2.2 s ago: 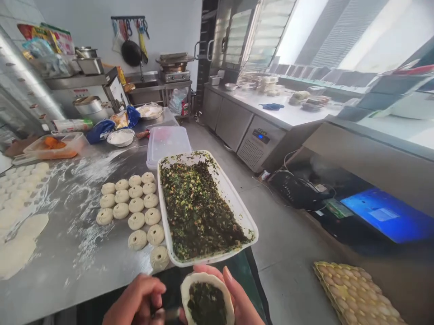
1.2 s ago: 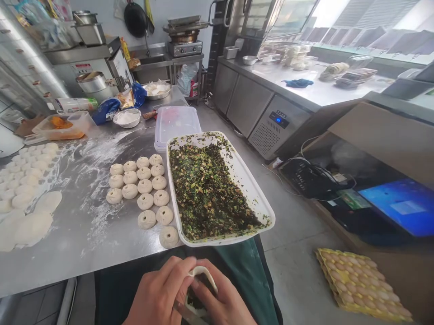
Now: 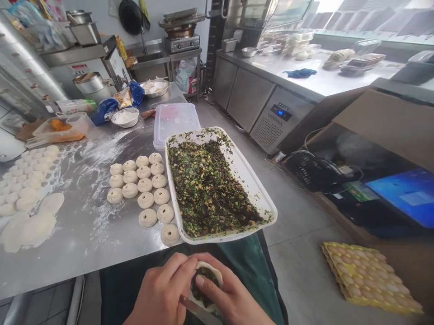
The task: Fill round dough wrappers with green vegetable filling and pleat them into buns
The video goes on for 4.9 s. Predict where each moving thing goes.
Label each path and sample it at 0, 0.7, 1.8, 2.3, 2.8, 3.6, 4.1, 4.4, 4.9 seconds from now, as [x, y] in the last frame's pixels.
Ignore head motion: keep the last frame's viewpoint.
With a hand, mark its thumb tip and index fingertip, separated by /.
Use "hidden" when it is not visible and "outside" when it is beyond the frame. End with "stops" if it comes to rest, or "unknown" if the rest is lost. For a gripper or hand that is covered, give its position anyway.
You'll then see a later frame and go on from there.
dough wrapper pleated into a bun: [205, 285] [205, 290] [203, 281] [204, 284] [204, 276] [201, 275] [200, 274] [202, 279] [204, 279]
left hand: [188, 276]/[200, 264] [186, 285]/[199, 277] [184, 281]/[201, 261] [187, 284]/[201, 274] [184, 282]/[203, 263] [181, 282]/[199, 267] [185, 280]/[202, 262] [184, 283]/[202, 264] [186, 281]/[203, 269]
right hand: [200, 272]/[191, 267] [197, 278]/[194, 283] [197, 268]/[192, 271] [198, 277]/[193, 284] [200, 267]/[190, 268] [196, 264]/[189, 265] unknown

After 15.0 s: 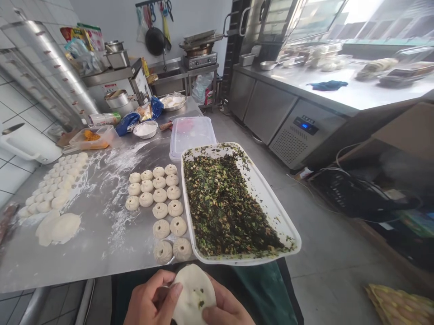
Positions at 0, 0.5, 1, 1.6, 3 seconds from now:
round dough wrapper: [193, 294] [277, 302] [386, 313] [383, 314] [307, 233]
flat metal filling spatula: [163, 291] hidden hidden [252, 243] hidden

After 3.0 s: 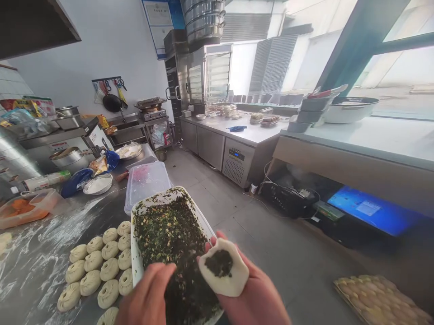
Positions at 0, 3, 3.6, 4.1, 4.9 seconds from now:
round dough wrapper: [223, 267] [216, 266] [272, 280] [282, 285] [212, 271]
flat metal filling spatula: hidden [204, 274] [198, 289] [194, 301] hidden
left hand: [160, 279]/[176, 260] [174, 287]/[197, 270] [183, 288]/[187, 294] [190, 298]/[200, 305] unknown
right hand: [230, 246]/[219, 233] [229, 240]/[213, 235] [271, 268]/[264, 245] [282, 275]/[275, 250] [220, 244]/[211, 243]

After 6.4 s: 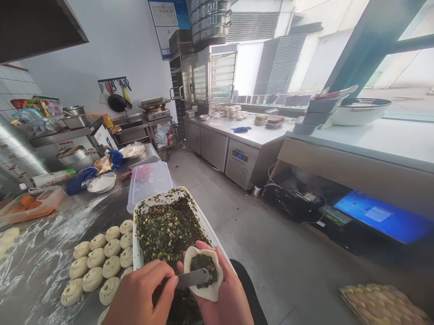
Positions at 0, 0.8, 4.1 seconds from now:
round dough wrapper: [203, 273] [259, 283] outside
flat metal filling spatula: [189, 279] hidden outside
left hand: [176, 272]/[175, 288] [174, 295]/[181, 307] outside
right hand: [213, 245]/[200, 243] [257, 264]/[245, 248] outside

